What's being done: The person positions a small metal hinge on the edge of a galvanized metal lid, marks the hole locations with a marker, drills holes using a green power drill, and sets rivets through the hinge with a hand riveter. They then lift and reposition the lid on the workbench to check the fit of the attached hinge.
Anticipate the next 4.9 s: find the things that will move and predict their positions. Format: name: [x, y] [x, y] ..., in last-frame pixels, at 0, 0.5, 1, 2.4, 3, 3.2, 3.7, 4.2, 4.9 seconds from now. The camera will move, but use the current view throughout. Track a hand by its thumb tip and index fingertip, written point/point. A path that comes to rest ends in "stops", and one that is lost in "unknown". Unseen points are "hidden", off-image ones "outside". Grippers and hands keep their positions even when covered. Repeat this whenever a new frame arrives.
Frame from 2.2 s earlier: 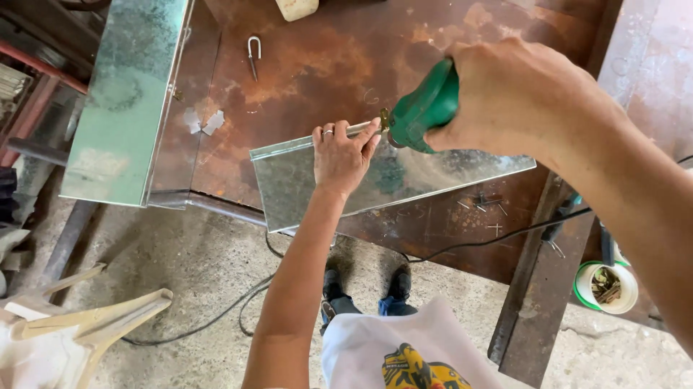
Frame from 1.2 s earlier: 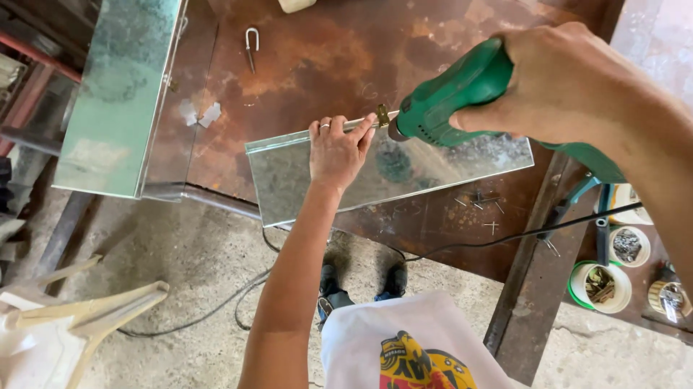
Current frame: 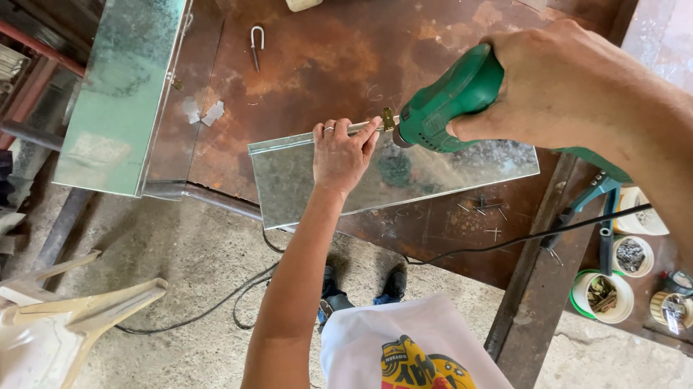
green power drill: [460, 97] [460, 97] [446, 97] [427, 124] [536, 95] [616, 120] [511, 167] [480, 192] [480, 192]
left hand: [376, 131]/[375, 118] [376, 132]/[376, 119] [375, 132]/[376, 119] [374, 133]/[374, 119] [371, 132]/[373, 117] [374, 133]/[374, 117] [385, 134]/[387, 120] [400, 135]/[399, 123] [621, 246]/[604, 236]
right hand: [467, 131]/[507, 83] [470, 130]/[510, 89] [455, 133]/[496, 87] [443, 157]/[478, 110] [526, 119]/[552, 65] [689, 119]/outside [558, 159]/[543, 171] [587, 186]/[610, 195] [669, 217]/[670, 215]

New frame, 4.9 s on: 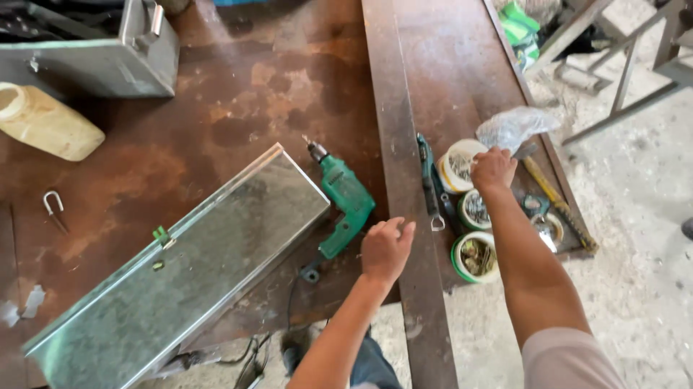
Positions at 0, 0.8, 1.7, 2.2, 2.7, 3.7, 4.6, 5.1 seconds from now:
teal hand riveter: [430, 178] [449, 101] [247, 306] [205, 332] [169, 303] [242, 220] [273, 239] [261, 238]
small brass catch: [158, 265] [158, 265] [158, 265] [158, 265] [158, 265] [155, 265] [176, 253] [172, 253]
silver blind rivet: hidden hidden [235, 259] [150, 310] [134, 282] [104, 227] hidden hidden
left hand: [413, 226]/[403, 223] [460, 140]/[449, 161] outside outside outside [154, 271]/[153, 260] [179, 256]/[177, 254] [178, 257]/[168, 253]
right hand: [473, 164]/[475, 161] [471, 159]/[473, 157] [246, 252]/[239, 251] [151, 302]/[152, 294] [99, 275]/[89, 276] [185, 261]/[166, 261] [237, 266]/[245, 270] [212, 272]/[237, 268]

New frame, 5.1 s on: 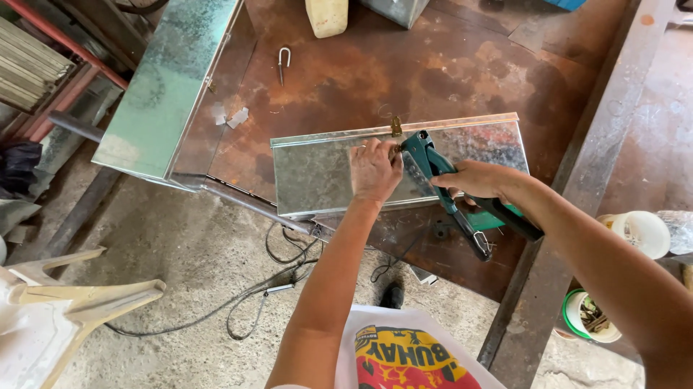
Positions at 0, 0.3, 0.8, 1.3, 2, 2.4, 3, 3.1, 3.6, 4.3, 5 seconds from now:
brass hinged hasp: [396, 126] [396, 126] [396, 126] [396, 126] [396, 126] [396, 126] [396, 126] [396, 126] [396, 126] [399, 139] [401, 146]
left hand: [399, 155]/[395, 147] [401, 156]/[401, 149] [403, 154]/[401, 148] [403, 150]/[401, 148] [403, 154]/[403, 153] [404, 154]/[404, 151] [404, 155]/[405, 151] [406, 156]/[405, 151] [388, 154]/[394, 139] [396, 216]/[408, 139] [396, 210]/[414, 151]
right hand: [440, 181]/[447, 191] [437, 183]/[440, 192] [421, 191]/[426, 203] [433, 188]/[433, 188] [428, 199]/[428, 200] [418, 195]/[427, 203] [425, 189]/[429, 194] [416, 189]/[427, 201] [429, 184]/[444, 195] [413, 205]/[444, 191] [420, 205]/[440, 198]

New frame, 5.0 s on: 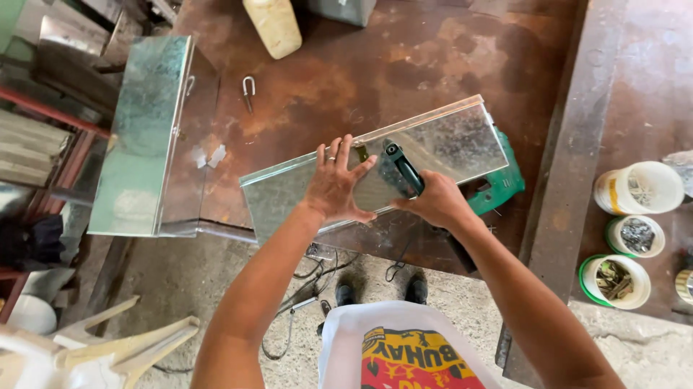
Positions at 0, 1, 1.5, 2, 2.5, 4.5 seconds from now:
green power drill: [505, 182] [505, 182] [505, 182] [505, 182] [505, 182] [366, 175]
teal hand riveter: [417, 186] [451, 158] [459, 161] [600, 159] [568, 136] hidden
brass hinged hasp: [362, 152] [357, 141] [355, 136] [355, 136] [355, 136] hidden
left hand: [370, 217]/[375, 155] [379, 181]/[369, 148] [380, 155]/[375, 149] [399, 177]/[393, 170] [375, 148]/[351, 129] [258, 189]/[275, 168]
right hand: [392, 207]/[413, 196] [415, 163]/[456, 137] [436, 144]/[458, 160] [602, 145]/[604, 159] [592, 132]/[595, 135] unknown

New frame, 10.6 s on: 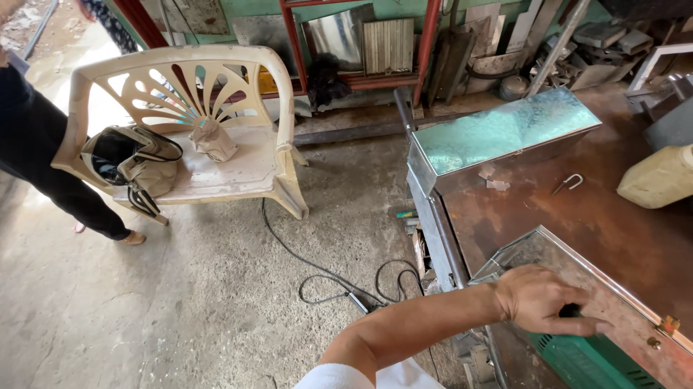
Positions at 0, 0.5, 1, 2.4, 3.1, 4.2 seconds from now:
left hand: [591, 333]/[557, 314] [603, 356]/[590, 331] [541, 309]/[533, 255] [549, 375]/[609, 311] [552, 373]/[603, 312] [549, 371]/[607, 307]

